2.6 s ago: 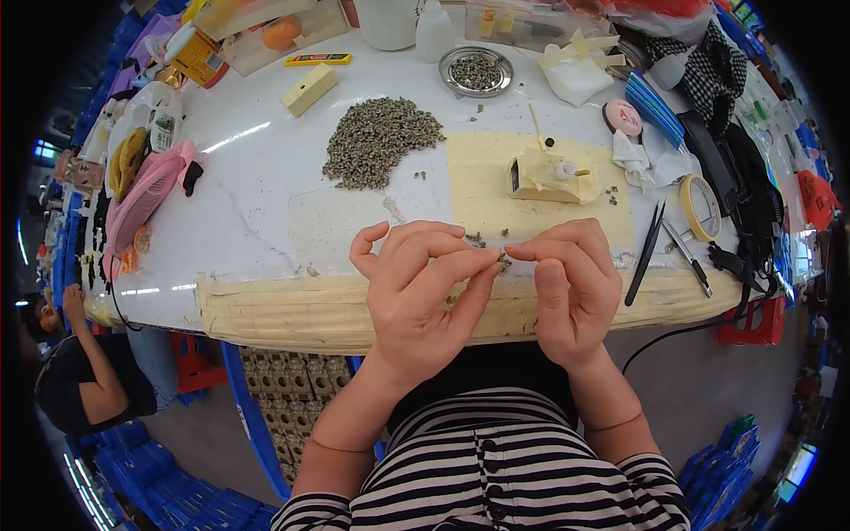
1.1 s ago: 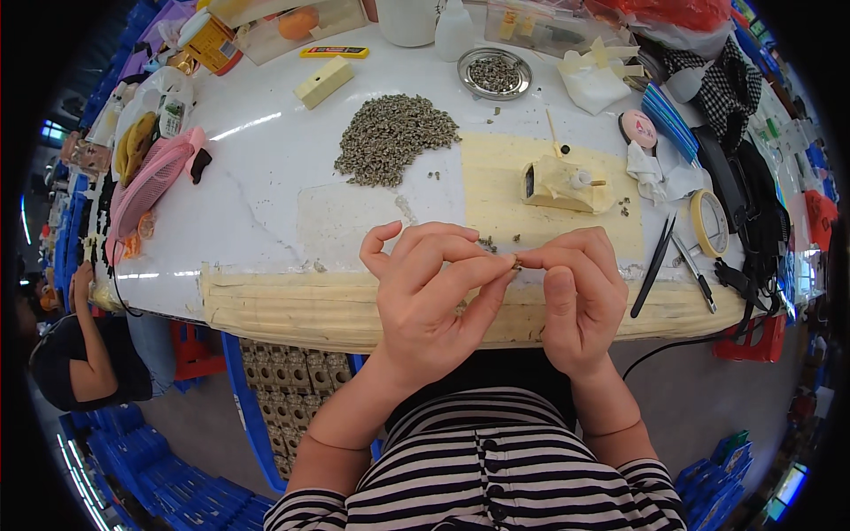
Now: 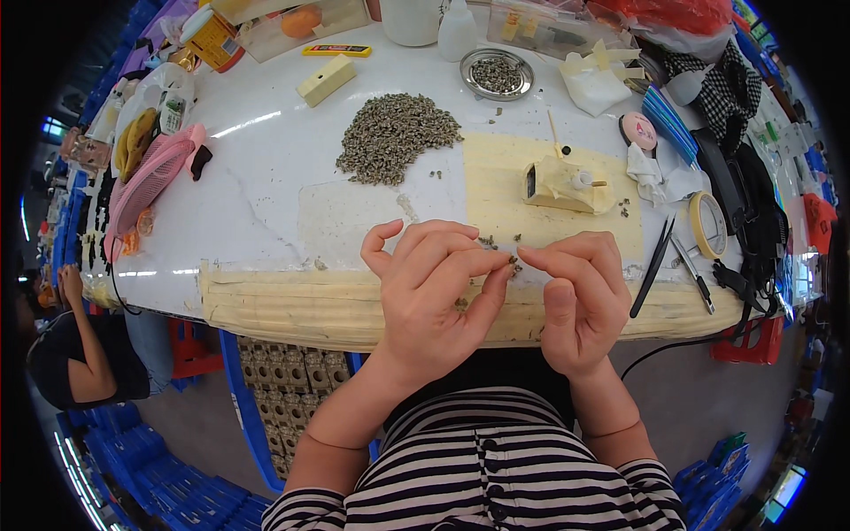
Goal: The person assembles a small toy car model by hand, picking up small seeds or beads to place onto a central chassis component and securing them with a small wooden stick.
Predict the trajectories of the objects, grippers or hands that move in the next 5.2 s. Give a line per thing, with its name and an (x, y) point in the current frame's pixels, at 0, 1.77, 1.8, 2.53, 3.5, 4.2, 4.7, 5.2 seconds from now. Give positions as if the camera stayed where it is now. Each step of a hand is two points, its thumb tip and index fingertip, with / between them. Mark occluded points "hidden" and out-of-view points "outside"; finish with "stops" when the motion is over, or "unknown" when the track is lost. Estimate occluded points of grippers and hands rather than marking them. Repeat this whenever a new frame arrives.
tiny grey model part: (513, 260) (512, 259) (512, 259) (514, 260) (513, 258) (465, 259) hidden hidden
right hand: (532, 276)/(527, 254) (534, 271)/(528, 257) (532, 270)/(526, 257) (529, 264)/(526, 256) (526, 266)/(521, 255) (585, 276)/(569, 257) (578, 275)/(566, 263) (576, 269)/(564, 262)

